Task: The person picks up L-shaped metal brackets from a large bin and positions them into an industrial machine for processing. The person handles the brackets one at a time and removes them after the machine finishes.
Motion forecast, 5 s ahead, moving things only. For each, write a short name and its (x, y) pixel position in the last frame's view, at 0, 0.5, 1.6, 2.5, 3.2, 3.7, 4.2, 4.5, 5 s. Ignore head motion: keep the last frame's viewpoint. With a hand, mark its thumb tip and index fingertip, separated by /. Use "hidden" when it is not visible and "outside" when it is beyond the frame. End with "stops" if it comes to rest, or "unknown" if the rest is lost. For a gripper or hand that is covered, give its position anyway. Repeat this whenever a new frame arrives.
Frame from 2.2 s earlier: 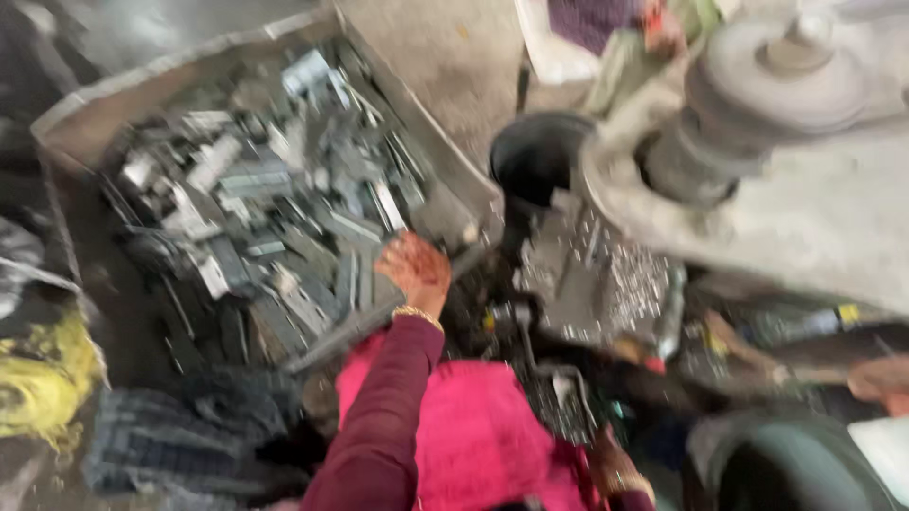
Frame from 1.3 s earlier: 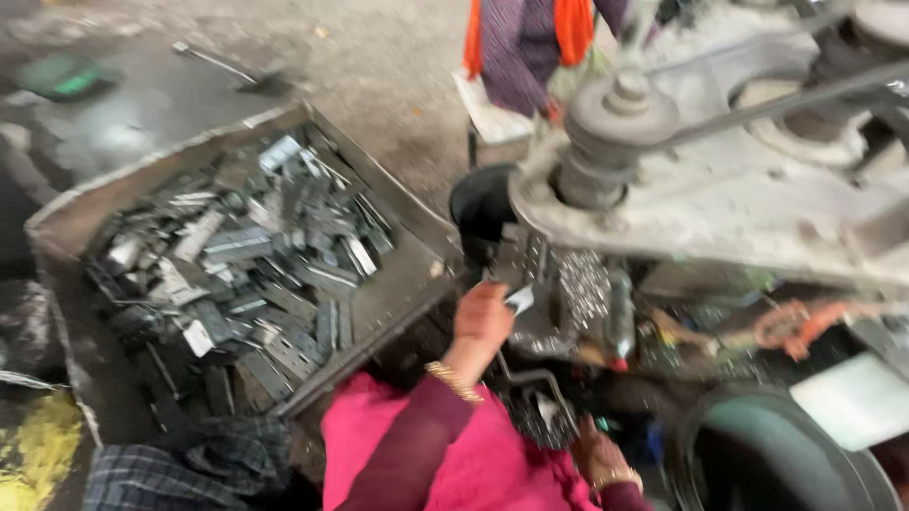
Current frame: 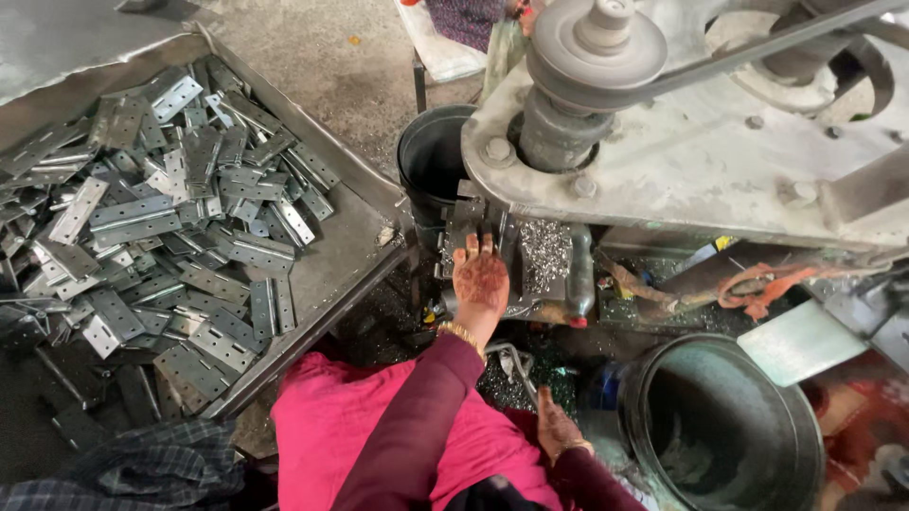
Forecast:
bent metal lever handle: (511, 355) (516, 359) (517, 345) (513, 345) (507, 342) (508, 338) (503, 337) (501, 341) (517, 352)
perforated metal bracket: (491, 233) (495, 232) (497, 250) (494, 237) (483, 219) (500, 216) stops
perforated metal bracket: hidden hidden hidden hidden hidden (292, 273) (317, 266) (478, 257) (494, 255)
left hand: (495, 272)/(491, 259) (500, 259)/(500, 241) (494, 277)/(489, 270) (492, 276)/(488, 274) (472, 260)/(470, 238) (294, 281)/(275, 275) (309, 285)/(294, 261) (457, 270)/(459, 259) (473, 261)/(475, 258)
right hand: (542, 403)/(546, 387) (539, 409)/(544, 395) (540, 400)/(547, 374) (545, 400)/(552, 385) (539, 410)/(543, 386) (549, 402)/(560, 380) (550, 384)/(555, 383) (545, 404)/(553, 383) (546, 403)/(552, 383)

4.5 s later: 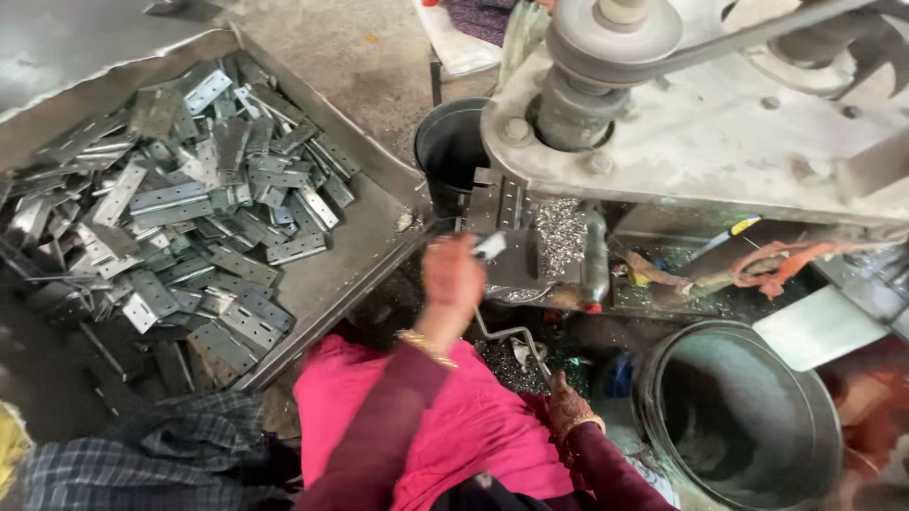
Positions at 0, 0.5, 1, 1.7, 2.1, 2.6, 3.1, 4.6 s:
bent metal lever handle: (513, 332) (528, 342) (528, 336) (528, 338) (519, 337) (533, 345) (520, 334) (525, 346)
perforated metal bracket: (491, 246) (509, 241) (509, 240) (513, 223) (510, 218) (513, 241) (507, 234) (518, 208)
left hand: (471, 258)/(473, 247) (487, 250)/(489, 247) (483, 256)/(482, 250) (512, 255)/(510, 243) (508, 261)/(504, 248) (533, 263)/(530, 249) (506, 261)/(501, 252) (310, 253)/(302, 229)
right hand: (556, 394)/(564, 374) (557, 392)/(563, 373) (564, 399)/(570, 371) (566, 397)/(575, 379) (562, 400)/(566, 379) (561, 381)/(562, 371) (553, 385)/(558, 376) (568, 385)/(567, 401)

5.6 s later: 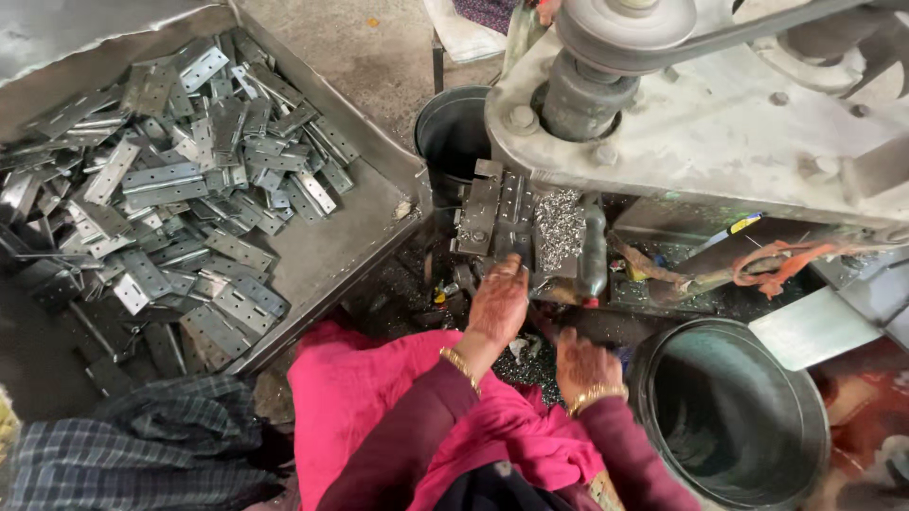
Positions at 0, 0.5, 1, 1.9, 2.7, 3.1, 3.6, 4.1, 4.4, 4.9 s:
bent metal lever handle: (540, 321) (526, 327) (523, 327) (517, 330) (527, 321) (526, 325) (523, 327) (524, 326) (521, 334) (523, 339)
perforated metal bracket: (511, 253) (503, 236) (508, 220) (505, 201) (505, 250) (509, 236) (511, 221) (512, 208) (503, 211) (510, 205)
left hand: (518, 286)/(521, 266) (505, 263)/(499, 245) (511, 255)/(506, 240) (513, 236)/(508, 222) (504, 275)/(502, 259) (502, 265)/(499, 257) (509, 258)/(506, 247) (509, 248)/(506, 234) (509, 247)/(506, 232) (512, 240)/(509, 225)
right hand: (566, 351)/(571, 333) (553, 379)/(561, 361) (555, 386)/(561, 372) (552, 391)/(557, 379) (557, 369)/(562, 343) (551, 380)/(560, 353) (552, 380)/(562, 360) (551, 381)/(560, 367) (551, 389)/(557, 367) (554, 395)/(560, 366)

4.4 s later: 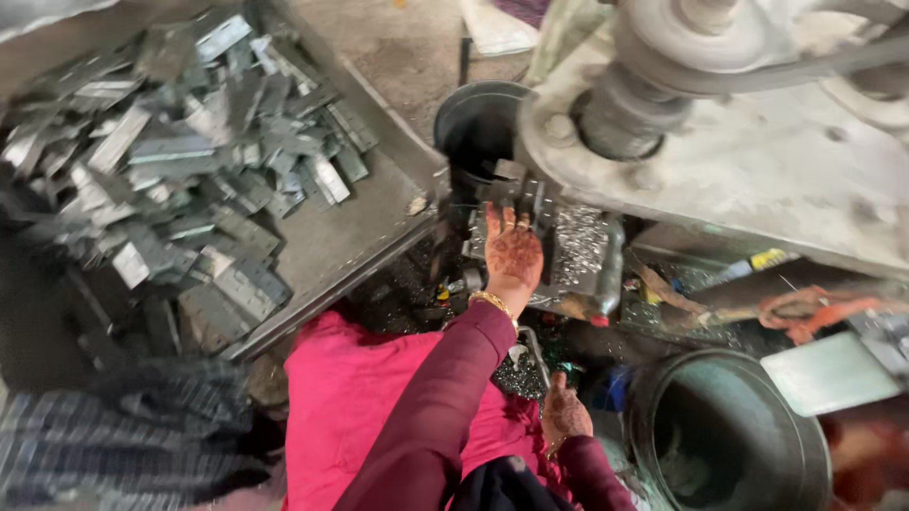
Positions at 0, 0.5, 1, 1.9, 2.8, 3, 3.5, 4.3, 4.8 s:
bent metal lever handle: (528, 334) (530, 338) (527, 355) (553, 338) (531, 330) (529, 336) (533, 337) stops
perforated metal bracket: hidden hidden hidden (539, 248) (536, 217) (537, 211) (545, 206) (550, 254) (533, 234)
left hand: (530, 245)/(527, 229) (534, 238)/(532, 222) (367, 190)/(336, 171) (538, 286)/(540, 264) (532, 246)/(526, 236) (534, 242)/(526, 230) (539, 235)/(534, 226) (534, 287)/(533, 273) (528, 268)/(525, 252)
right hand: (554, 391)/(562, 370) (556, 398)/(564, 370) (540, 394)/(551, 376) (572, 383)/(577, 364) (564, 404)/(575, 381) (559, 401)/(568, 380) (560, 403)/(565, 388) (573, 385)/(577, 359) (563, 391)/(571, 369)

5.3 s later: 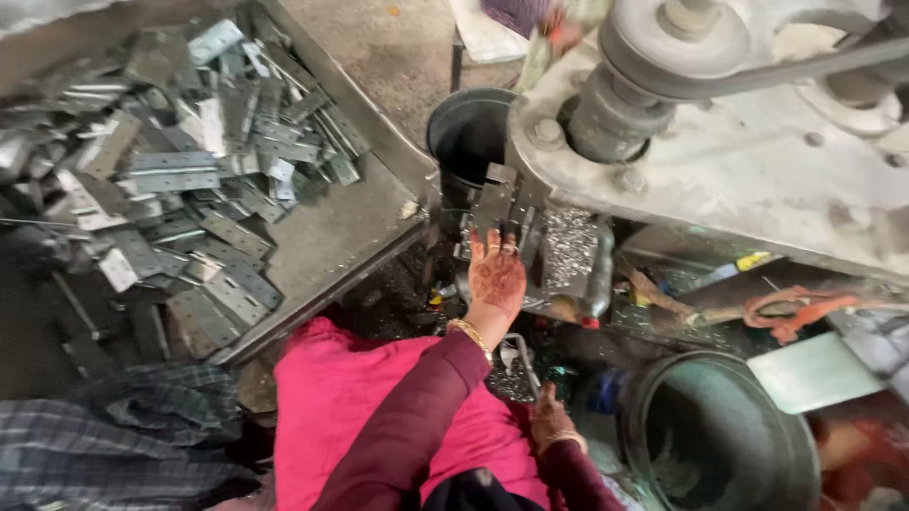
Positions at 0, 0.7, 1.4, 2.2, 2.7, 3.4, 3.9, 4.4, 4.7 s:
bent metal lever handle: (517, 341) (512, 349) (515, 339) (538, 335) (521, 334) (526, 337) (521, 341) (524, 338) (529, 334)
perforated metal bracket: (518, 230) (499, 213) (532, 209) (532, 209) hidden hidden hidden hidden hidden
perforated metal bracket: hidden hidden (258, 297) (516, 246) (519, 228) (528, 214) (524, 200) (520, 231) (515, 255)
left hand: (510, 267)/(507, 252) (508, 243)/(503, 219) (282, 265)/(265, 256) (521, 273)/(514, 265) (517, 264)/(514, 253) (522, 250)/(517, 245) (520, 238)/(517, 227) (532, 272)/(539, 250) (518, 275)/(514, 267)
right hand: (540, 402)/(552, 381) (534, 402)/(542, 386) (545, 401)/(553, 393) (561, 373)/(567, 355) (553, 397)/(562, 376) (551, 393)/(559, 377) (541, 388)/(547, 384) (551, 384)/(556, 359) (557, 380)/(561, 358)

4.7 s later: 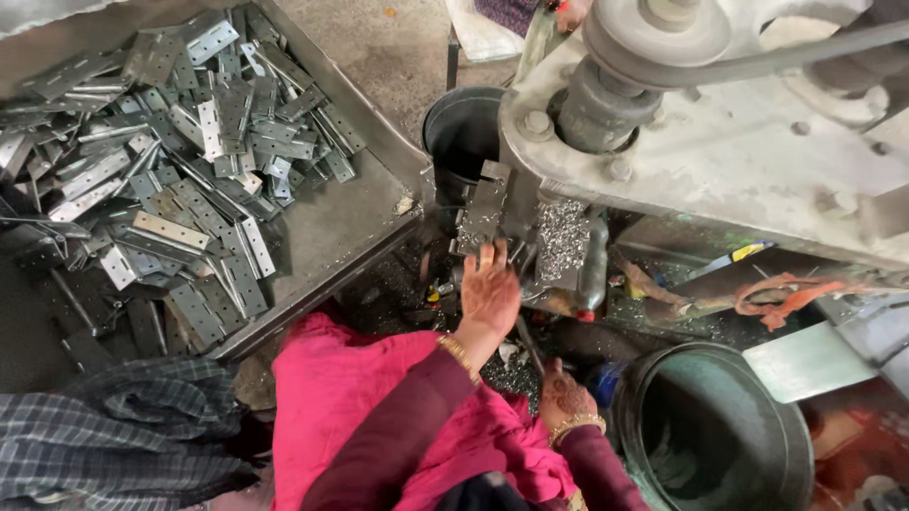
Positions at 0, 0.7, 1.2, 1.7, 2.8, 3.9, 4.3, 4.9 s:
bent metal lever handle: (524, 334) (525, 328) (511, 338) (513, 333) (499, 319) (519, 323) (519, 329) (517, 341)
perforated metal bracket: (508, 254) (505, 232) (512, 225) (512, 216) (523, 189) (523, 189) hidden hidden
perforated metal bracket: hidden hidden hidden hidden (398, 224) (513, 228) (517, 217) (521, 208)
left hand: (512, 274)/(508, 267) (505, 270)/(500, 255) (510, 257)/(506, 246) (513, 253)/(509, 242) (384, 244)/(378, 226) (508, 255)/(503, 236) (514, 248)/(509, 237) (522, 235)/(517, 222)
right hand: (551, 379)/(555, 358) (550, 387)/(556, 362) (534, 394)/(539, 384) (542, 396)/(549, 384) (533, 385)/(541, 374) (542, 391)/(557, 364) (544, 388)/(553, 377) (541, 382)/(545, 383)

